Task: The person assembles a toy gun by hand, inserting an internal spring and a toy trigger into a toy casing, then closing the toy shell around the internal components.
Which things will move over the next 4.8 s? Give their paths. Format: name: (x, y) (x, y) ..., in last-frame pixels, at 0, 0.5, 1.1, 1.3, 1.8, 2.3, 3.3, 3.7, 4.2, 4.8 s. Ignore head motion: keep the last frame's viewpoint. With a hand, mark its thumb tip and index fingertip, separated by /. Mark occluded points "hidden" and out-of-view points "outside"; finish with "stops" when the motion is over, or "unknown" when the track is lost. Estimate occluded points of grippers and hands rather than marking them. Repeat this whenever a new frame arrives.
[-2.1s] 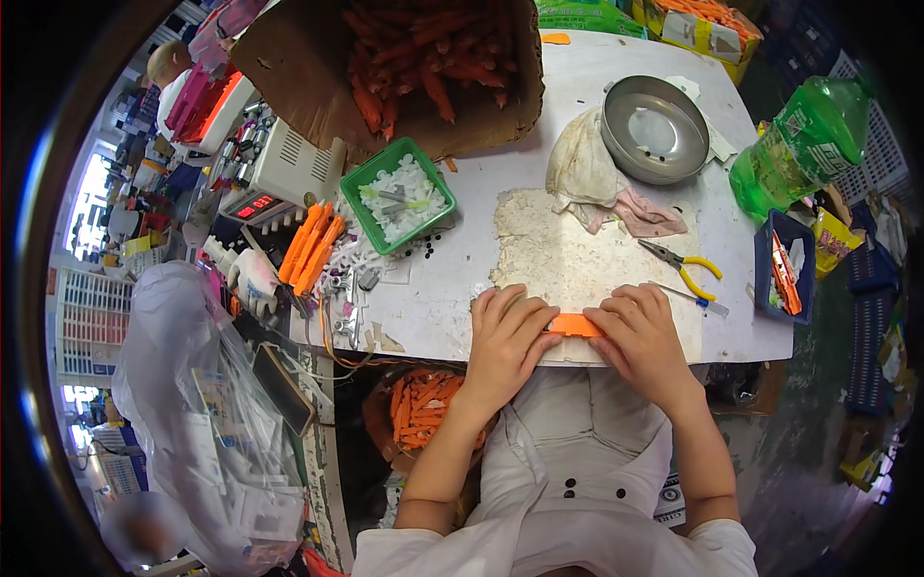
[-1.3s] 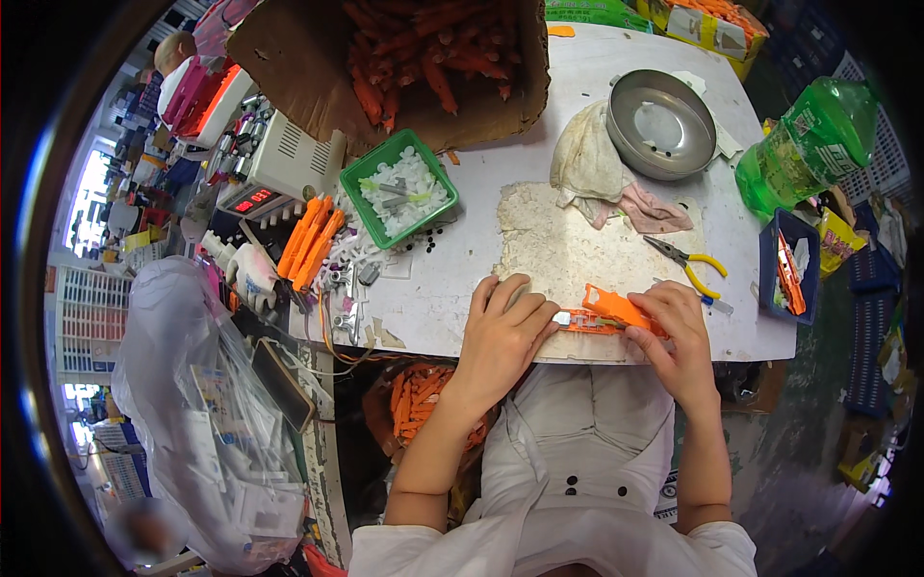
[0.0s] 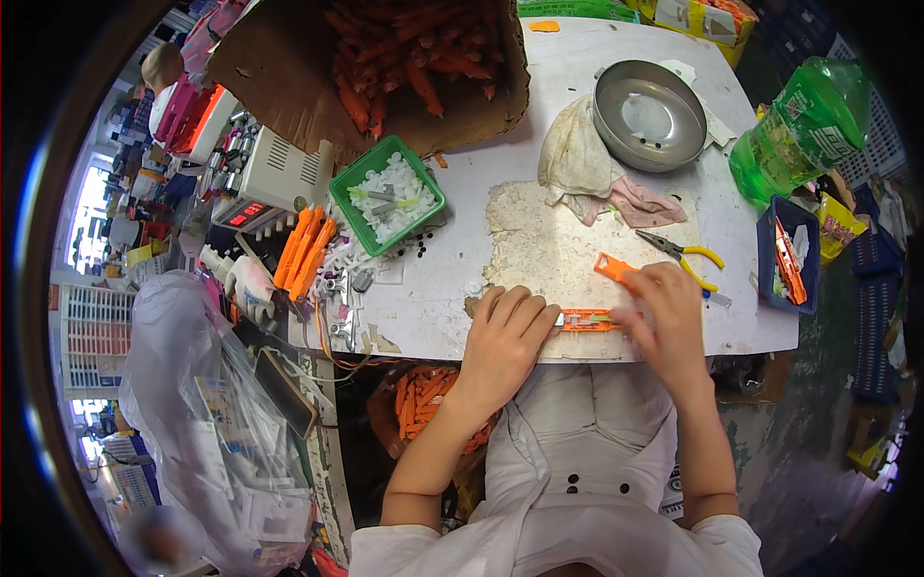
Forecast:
orange toy gun shell cover half: (630, 276) (640, 281) (640, 281) (640, 281) (626, 272) (596, 308) (577, 318) (592, 320) (604, 320) (599, 328)
orange toy gun casing half with internal parts: (593, 320) (573, 322) (573, 319) (572, 319) (585, 320) (585, 320) (588, 323) (604, 325) (614, 327) (608, 339)
left hand: (548, 331)/(552, 309) (547, 334)/(553, 309) (546, 330)/(553, 306) (548, 331)/(554, 308) (527, 328)/(520, 298) (497, 335)/(486, 305) (536, 335)/(529, 306) (570, 335)/(567, 309) (565, 333)/(565, 311) (560, 340)/(562, 317)
right hand: (614, 318)/(627, 281) (572, 336)/(573, 309) (572, 335)/(573, 308) (572, 335)/(573, 308) (616, 303)/(623, 273) (609, 323)/(609, 291) (595, 335)/(590, 305) (599, 337)/(594, 305) (635, 335)/(649, 313) (628, 331)/(650, 326)

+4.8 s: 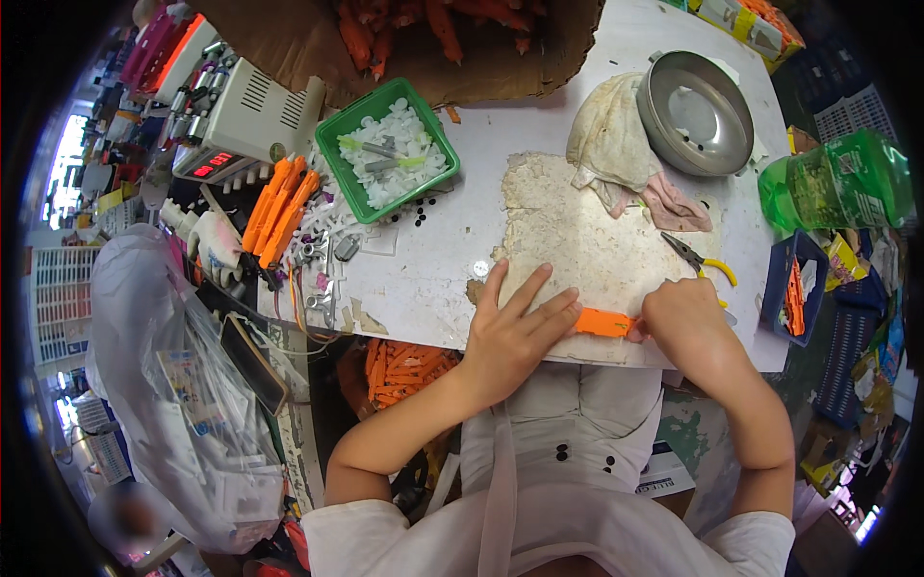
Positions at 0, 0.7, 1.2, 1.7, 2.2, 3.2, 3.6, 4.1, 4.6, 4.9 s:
orange toy gun shell cover half: (606, 325) (606, 307) (609, 318) (641, 351) (662, 421) (617, 358) (623, 362) (622, 372) (586, 363) (591, 382)
orange toy gun casing half with internal parts: (606, 330) (600, 296) (606, 308) (624, 328) (643, 394) (606, 339) (611, 343) (609, 352) (570, 344) (577, 361)
left hand: (564, 332)/(572, 309) (563, 315)/(574, 292) (584, 338)/(591, 310) (627, 369)/(638, 345) (645, 423)/(653, 404) (610, 374)/(634, 346) (612, 379)/(639, 348) (610, 406)/(634, 356) (578, 396)/(604, 344) (598, 416)/(620, 365)
right hand: (635, 332)/(657, 330) (618, 428)/(625, 412) (749, 516)/(751, 511) (762, 514)/(770, 488) (691, 451)/(674, 409) unknown

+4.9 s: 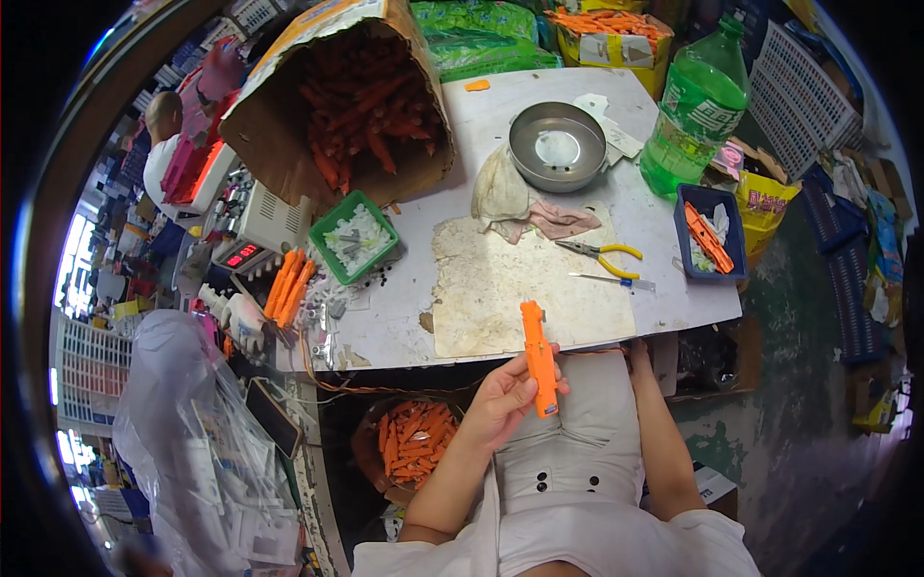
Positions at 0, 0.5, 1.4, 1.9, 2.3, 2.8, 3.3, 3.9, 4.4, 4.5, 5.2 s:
orange toy gun shell cover half: (540, 359) (568, 346) (545, 319) (549, 312) (557, 309) (552, 314) (517, 311) (551, 342) (567, 353) stops
orange toy gun casing half with internal parts: (543, 362) (571, 349) (546, 323) (551, 316) (560, 312) (556, 318) (518, 315) (554, 345) (570, 355) stops
thin screwdriver with blue and clear handle: (616, 280) (616, 280) (616, 280) (616, 280) (616, 280) (616, 280) (616, 280) (628, 289) (612, 333) (616, 336) (617, 345)
yellow power connector on wires: hidden (677, 374) (582, 371) (584, 362) (587, 361) (584, 367) (638, 375) stops
left hand: (548, 381)/(568, 346) (567, 371)/(576, 337) (558, 340)/(542, 310) (561, 336)/(544, 302) (567, 333)/(550, 302) (562, 338)/(549, 306) (519, 329)/(522, 301) (552, 363)/(557, 332) (565, 378)/(568, 342) stops
right hand: (648, 316)/(643, 319) (690, 361)/(678, 356) (550, 366)/(570, 358) (554, 359)/(573, 350) (563, 354)/(580, 351) (558, 364)/(577, 351) (668, 346)/(672, 339) (627, 299)/(630, 290) (615, 343)/(608, 327) (617, 346)/(607, 327) (626, 358)/(613, 339)

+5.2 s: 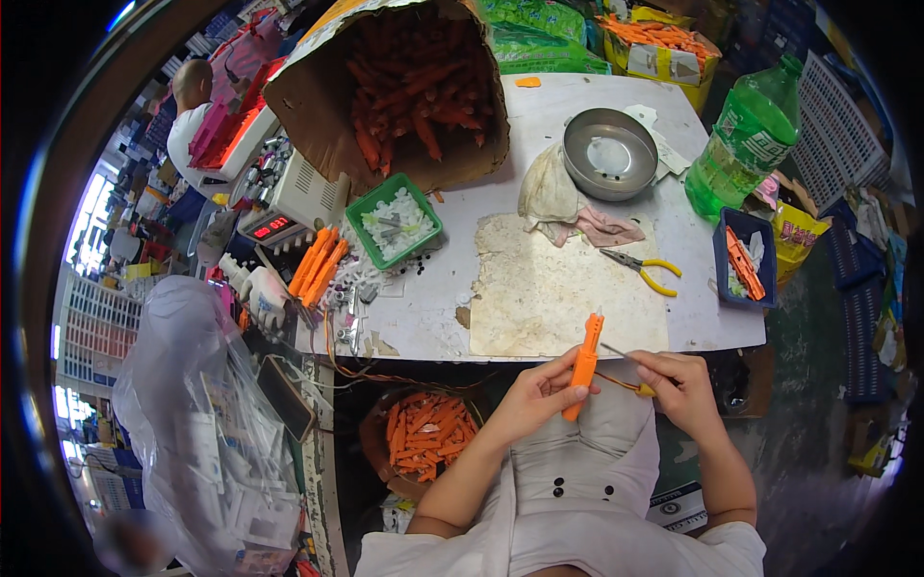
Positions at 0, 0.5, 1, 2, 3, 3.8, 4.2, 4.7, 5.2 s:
orange toy gun shell cover half: (585, 365) (584, 366) (591, 363) (587, 363) (549, 319) (543, 310) (536, 322) stops
orange toy gun casing half with internal parts: (589, 368) (588, 369) (595, 366) (591, 366) (552, 317) (547, 313) (540, 324) stops
thin screwdriver with blue and clear handle: (638, 362) (636, 377) (641, 390) (639, 401) (602, 344) (614, 310) (616, 326) (610, 331) (618, 329)
left hand: (582, 393)/(584, 347) (581, 395)/(583, 347) (589, 391)/(589, 348) (585, 387)/(587, 350) (543, 333)/(549, 305) (539, 328)/(544, 298) (532, 341)/(534, 306) (530, 334)/(534, 304) (538, 339)/(539, 309)
right hand: (641, 373)/(629, 354) (633, 386)/(622, 371) (647, 403)/(636, 385) (647, 416)/(635, 388) (595, 344)/(596, 333) (632, 334)/(616, 305) (620, 345)/(612, 320) stops

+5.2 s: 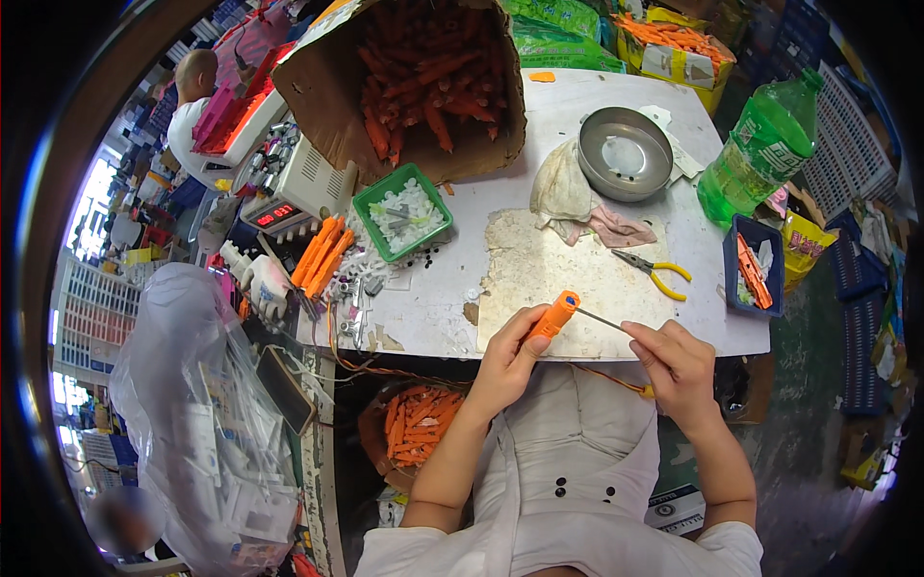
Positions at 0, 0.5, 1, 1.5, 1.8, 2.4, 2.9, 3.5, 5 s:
orange toy gun shell cover half: (553, 319) (551, 326) (556, 339) (547, 322) (551, 319) (552, 315) (561, 319) (555, 308) (584, 273)
orange toy gun casing half with internal parts: (557, 322) (555, 326) (560, 340) (551, 323) (556, 319) (557, 315) (557, 321) (552, 312) (555, 332)
thin screwdriver with blue and clear handle: (630, 332) (611, 345) (613, 349) (613, 360) (615, 357) (614, 356) (625, 356) (646, 299) (671, 312)
left hand: (548, 339)/(549, 308) (554, 334)/(551, 300) (558, 350)/(548, 311) (553, 328)/(554, 304) (555, 323)/(556, 301) (557, 320)/(556, 298) (567, 330)/(565, 302) (554, 314)/(556, 291) (531, 347)/(529, 328)
right hand: (632, 353)/(625, 327) (617, 361)/(610, 340) (617, 361)/(605, 345) (618, 372)/(607, 357) (619, 369)/(610, 356) (625, 375)/(609, 357) (627, 366)/(615, 358) (629, 321)/(630, 291) (559, 349)/(561, 324)

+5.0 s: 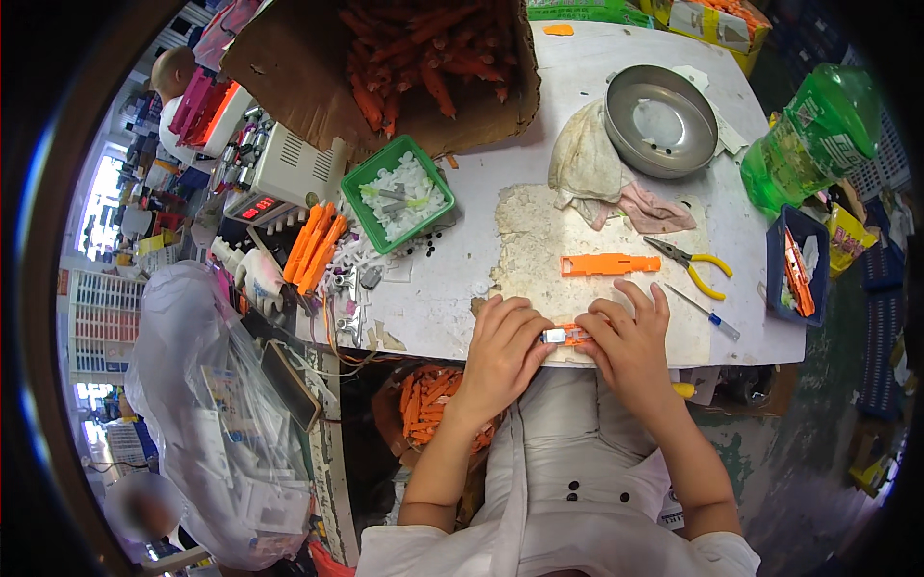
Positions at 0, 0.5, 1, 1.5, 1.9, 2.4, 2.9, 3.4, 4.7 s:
small silver motor: (553, 336) (559, 330) (558, 324) (560, 326) (559, 329) (582, 393) (603, 411) stops
thin screwdriver with blue and clear handle: (706, 313) (706, 313) (706, 313) (706, 313) (706, 313) (706, 313) (706, 313) (706, 313) (663, 432)
yellow power connector on wires: (683, 389) (683, 389) (683, 389) (683, 389) (683, 389) (677, 389) (672, 389) (699, 402) hidden
left hand: (548, 346)/(546, 326) (552, 342)/(553, 323) (548, 332)/(550, 317) (552, 337)/(554, 319) (551, 341)/(549, 322) (562, 395)/(600, 383) (588, 416)/(616, 404) (590, 418)/(612, 404) (606, 435)/(601, 406)
right hand: (579, 349)/(582, 321) (577, 342)/(580, 318) (576, 337)/(575, 312) (576, 336)/(576, 311) (576, 336)/(576, 311) (650, 394)/(659, 380) (684, 373)/(684, 369) (712, 384)/(712, 379) (646, 433)/(651, 420)

